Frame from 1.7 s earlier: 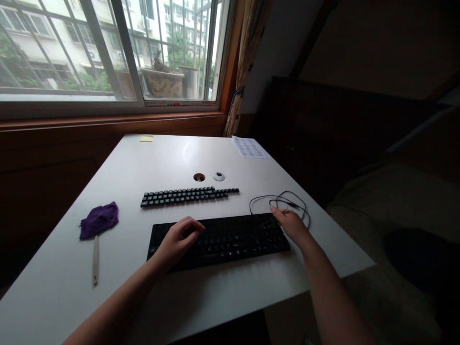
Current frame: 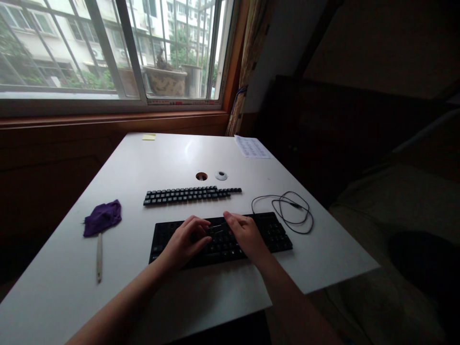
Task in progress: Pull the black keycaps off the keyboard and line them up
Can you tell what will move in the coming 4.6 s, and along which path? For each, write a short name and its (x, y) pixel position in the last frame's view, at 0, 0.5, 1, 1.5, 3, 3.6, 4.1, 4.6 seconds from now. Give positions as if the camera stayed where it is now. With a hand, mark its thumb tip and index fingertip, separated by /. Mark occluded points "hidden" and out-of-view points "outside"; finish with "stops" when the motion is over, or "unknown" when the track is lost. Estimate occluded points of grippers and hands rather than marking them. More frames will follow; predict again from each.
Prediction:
wire keycap puller: (221, 225) (219, 228) (220, 228) (221, 230) (244, 204) (245, 204) (244, 212) (246, 207)
black keycap: (211, 228) (207, 232) (208, 231) (205, 231) (234, 204) (236, 203) stops
right hand: (226, 214)/(232, 232) (225, 215)/(231, 233) (226, 216)/(229, 236) (226, 219)/(231, 236) (238, 205)/(235, 203) (240, 204)/(236, 200) (242, 208)/(234, 203) (244, 204)/(237, 199)

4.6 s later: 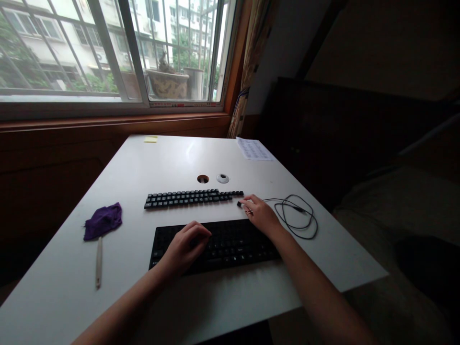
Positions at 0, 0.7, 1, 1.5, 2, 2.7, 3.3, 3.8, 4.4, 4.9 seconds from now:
wire keycap puller: (248, 211) (247, 211) (246, 212) (242, 210) (244, 208) (241, 209) stops
black keycap: (239, 204) (240, 203) (239, 203) (237, 199) (237, 199) (236, 197) (234, 197) stops
right hand: (246, 207)/(239, 202) (245, 207)/(240, 202) (246, 208)/(238, 204) (242, 207)/(235, 200) (245, 206)/(237, 199) (240, 205)/(233, 198) (239, 205)/(232, 198) stops

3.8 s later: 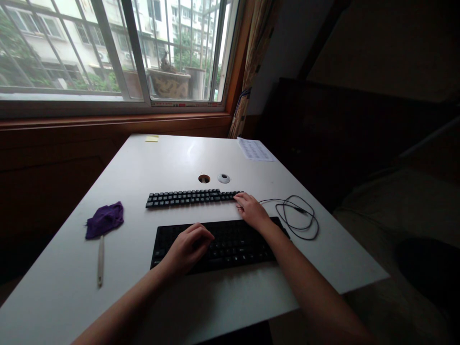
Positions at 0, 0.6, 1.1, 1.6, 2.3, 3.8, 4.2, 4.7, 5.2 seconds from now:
wire keycap puller: (240, 210) (239, 209) (239, 209) (239, 209) (239, 209) (239, 210) (243, 206) (284, 210) (294, 220)
right hand: (239, 205)/(232, 198) (239, 206)/(232, 198) (237, 206)/(232, 198) (238, 206)/(232, 198) (239, 206)/(232, 198) (238, 207)/(231, 197) (243, 204)/(237, 196) (279, 203)/(272, 204) (289, 214)/(287, 225)

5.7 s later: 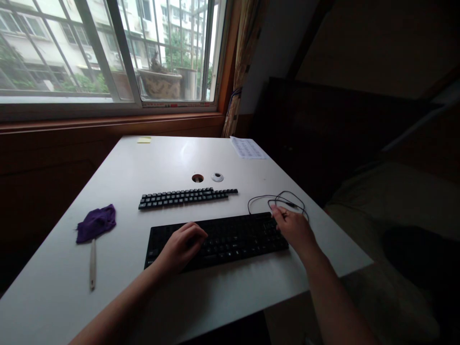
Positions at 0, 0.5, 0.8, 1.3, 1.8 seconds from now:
right hand: (272, 208)/(272, 217) (272, 209)/(272, 221) (271, 207)/(271, 219) (272, 206)/(272, 218) (266, 216)/(269, 223)

